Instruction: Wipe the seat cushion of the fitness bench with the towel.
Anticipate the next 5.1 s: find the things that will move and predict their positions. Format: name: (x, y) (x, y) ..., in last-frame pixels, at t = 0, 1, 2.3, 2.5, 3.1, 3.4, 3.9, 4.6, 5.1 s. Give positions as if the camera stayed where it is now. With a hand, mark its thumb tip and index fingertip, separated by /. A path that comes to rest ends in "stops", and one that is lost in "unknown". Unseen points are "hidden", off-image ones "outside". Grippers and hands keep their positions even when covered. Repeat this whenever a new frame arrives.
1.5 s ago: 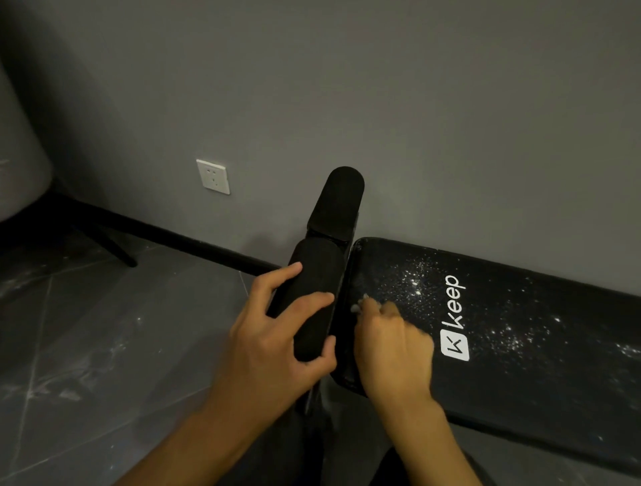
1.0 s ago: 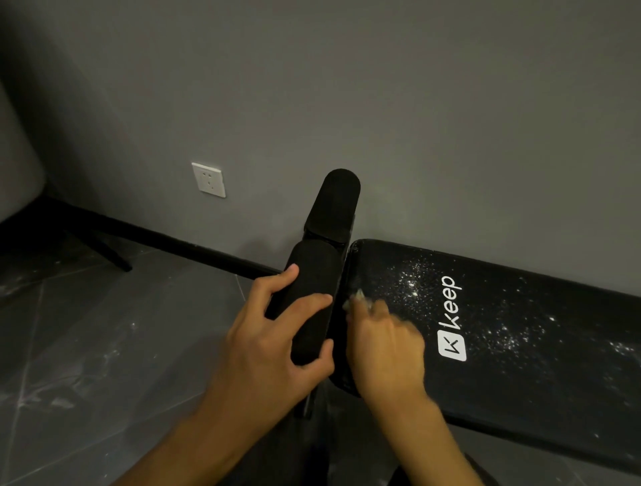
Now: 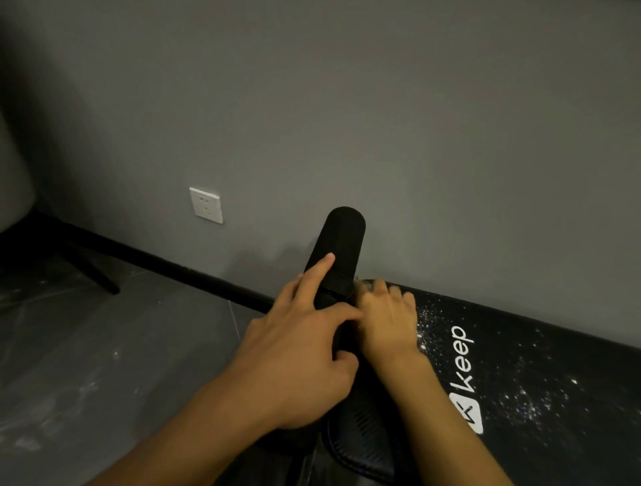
small crumpled white towel: (365, 287) (356, 403) (377, 387) (378, 343) (386, 330) (374, 353) (374, 319) (360, 329) (400, 391)
left hand: (355, 351)/(378, 309) (354, 352)/(371, 323) (355, 390)/(353, 346) (351, 398)/(347, 359) (348, 399)/(344, 379) (351, 400)/(346, 379) (350, 403)/(345, 383) (343, 398)/(342, 379) (386, 473)/(423, 454)
right hand: (357, 305)/(359, 281) (364, 434)/(360, 397) (381, 452)/(388, 400) (381, 357)/(386, 319) (369, 354)/(385, 317) (367, 360)/(372, 337) (375, 331)/(373, 321) (365, 349)/(361, 329) (387, 422)/(393, 397)

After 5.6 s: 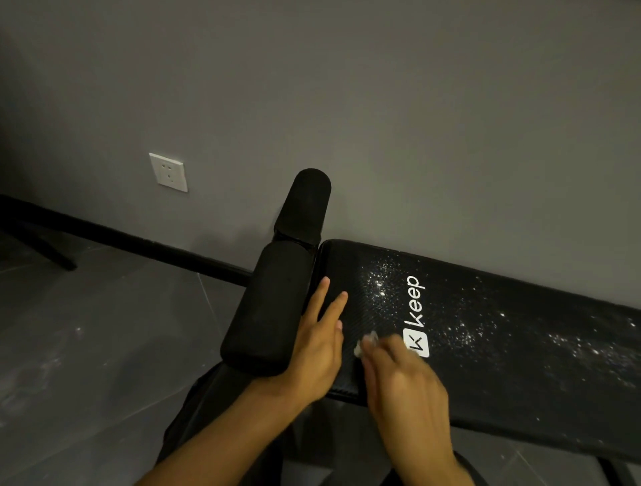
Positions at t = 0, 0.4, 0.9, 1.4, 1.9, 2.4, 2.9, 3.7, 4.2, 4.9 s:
small crumpled white towel: (366, 344) (361, 342) (361, 325) (362, 314) (371, 291) (368, 281) (365, 261) (374, 325) (371, 380) (384, 304)
left hand: (336, 324)/(344, 294) (336, 322)/(347, 296) (335, 320)/(347, 294) (338, 324)/(349, 297) (360, 328)/(356, 294) (360, 328)/(355, 294) (359, 328)/(354, 295) (353, 325)/(354, 301) stops
right hand: (366, 354)/(367, 346) (368, 366)/(369, 337) (373, 350)/(370, 326) (367, 332)/(369, 315) (369, 309)/(368, 295) (370, 290)/(367, 280) (364, 262)/(365, 258) (370, 345)/(368, 328) (368, 408)/(361, 384) (382, 313)/(388, 308)

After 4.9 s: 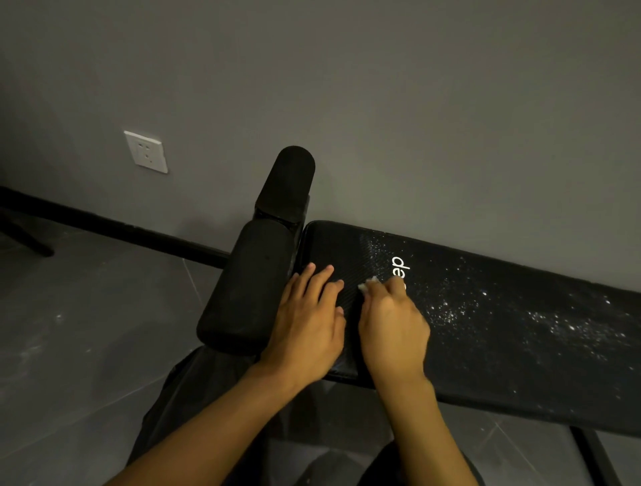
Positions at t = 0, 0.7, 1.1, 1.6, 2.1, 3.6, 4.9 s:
small crumpled white towel: (369, 285) (367, 302) (361, 280) (355, 267) (365, 248) (382, 321) (393, 297)
left hand: (337, 307)/(338, 280) (337, 305)/(338, 279) (338, 304)/(340, 281) (337, 303)/(340, 281) (337, 305)/(339, 282) (331, 306)/(342, 285) (371, 301)/(378, 270)
right hand: (367, 294)/(373, 289) (362, 315)/(368, 306) (360, 288)/(361, 284) (356, 273)/(359, 270) (369, 252)/(368, 245) (376, 336)/(382, 327) (394, 299)/(399, 298)

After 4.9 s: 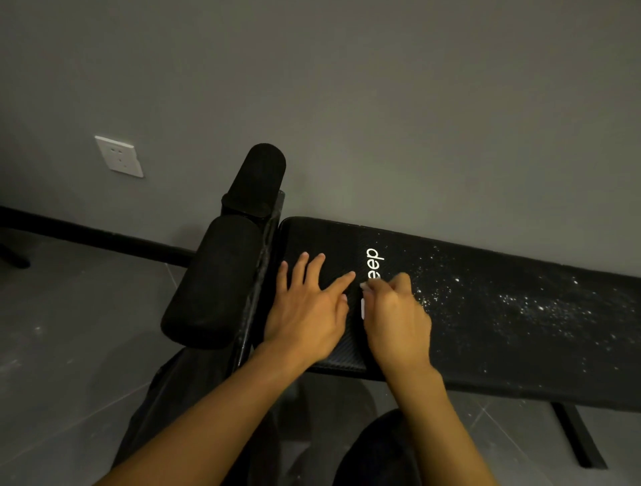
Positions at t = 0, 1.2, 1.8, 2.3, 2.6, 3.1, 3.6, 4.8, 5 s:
small crumpled white towel: (366, 287) (368, 280) (358, 231) (356, 230) (355, 229) (362, 309) (388, 307) (387, 294) (385, 255)
left hand: (344, 291)/(351, 261) (345, 291)/(351, 262) (342, 293)/(345, 268) (340, 296)/(340, 274) (340, 295)/(333, 274) (335, 298)/(342, 273) (344, 294)/(348, 275) (367, 277)/(372, 256) (367, 274)/(371, 252)
right hand: (366, 288)/(372, 287) (365, 283)/(370, 284) (359, 234)/(367, 239) (342, 221)/(345, 223) (358, 227)/(363, 230) (357, 316)/(363, 307) (385, 315)/(389, 311) (381, 313)/(387, 300) (385, 269)/(388, 260)

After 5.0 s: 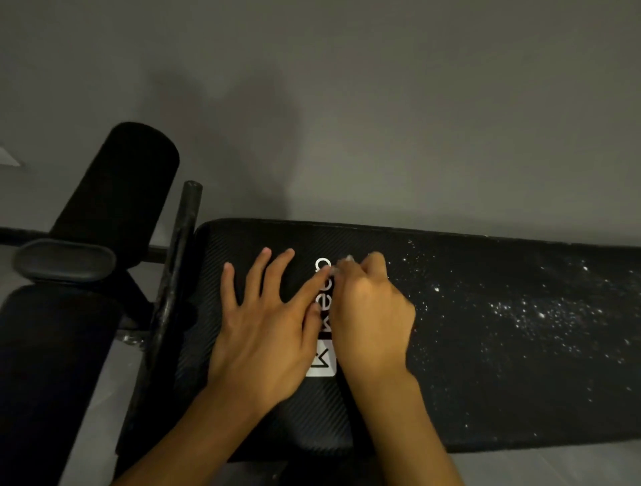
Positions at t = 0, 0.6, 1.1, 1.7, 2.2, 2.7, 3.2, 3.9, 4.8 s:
small crumpled white towel: (342, 266) (327, 261) (338, 322) (342, 396) (362, 381) (383, 385) (382, 392) (358, 380) (371, 341)
left hand: (312, 304)/(320, 265) (312, 302)/(313, 262) (301, 308)/(309, 273) (330, 311)/(334, 277) (331, 314)/(335, 279) (334, 320)/(336, 281) stops
right hand: (341, 286)/(346, 272) (328, 277)/(320, 256) (332, 353)/(329, 334) (336, 403)/(325, 395) (358, 397)/(352, 376) (375, 411)/(367, 387) (377, 410)/(367, 384) (361, 405)/(356, 377) (374, 354)/(369, 339)

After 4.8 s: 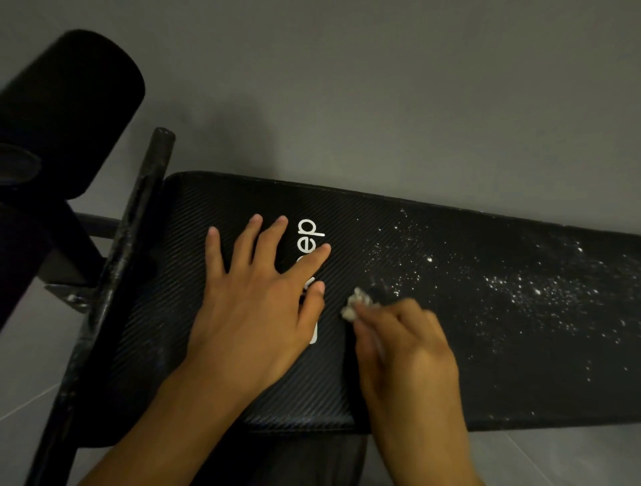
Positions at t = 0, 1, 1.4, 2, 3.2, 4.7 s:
small crumpled white towel: (358, 306) (355, 201) (358, 203) (356, 303) (399, 315) (389, 318)
left hand: (314, 283)/(317, 246) (315, 284)/(318, 247) (314, 285)/(308, 246) (317, 284)/(319, 246) (361, 310)/(363, 272) (360, 312)/(361, 274)
right hand: (360, 319)/(354, 304) (358, 200)/(358, 194) (364, 205)/(363, 199) (361, 317)/(356, 299) (400, 321)/(396, 304) (388, 329)/(385, 310)

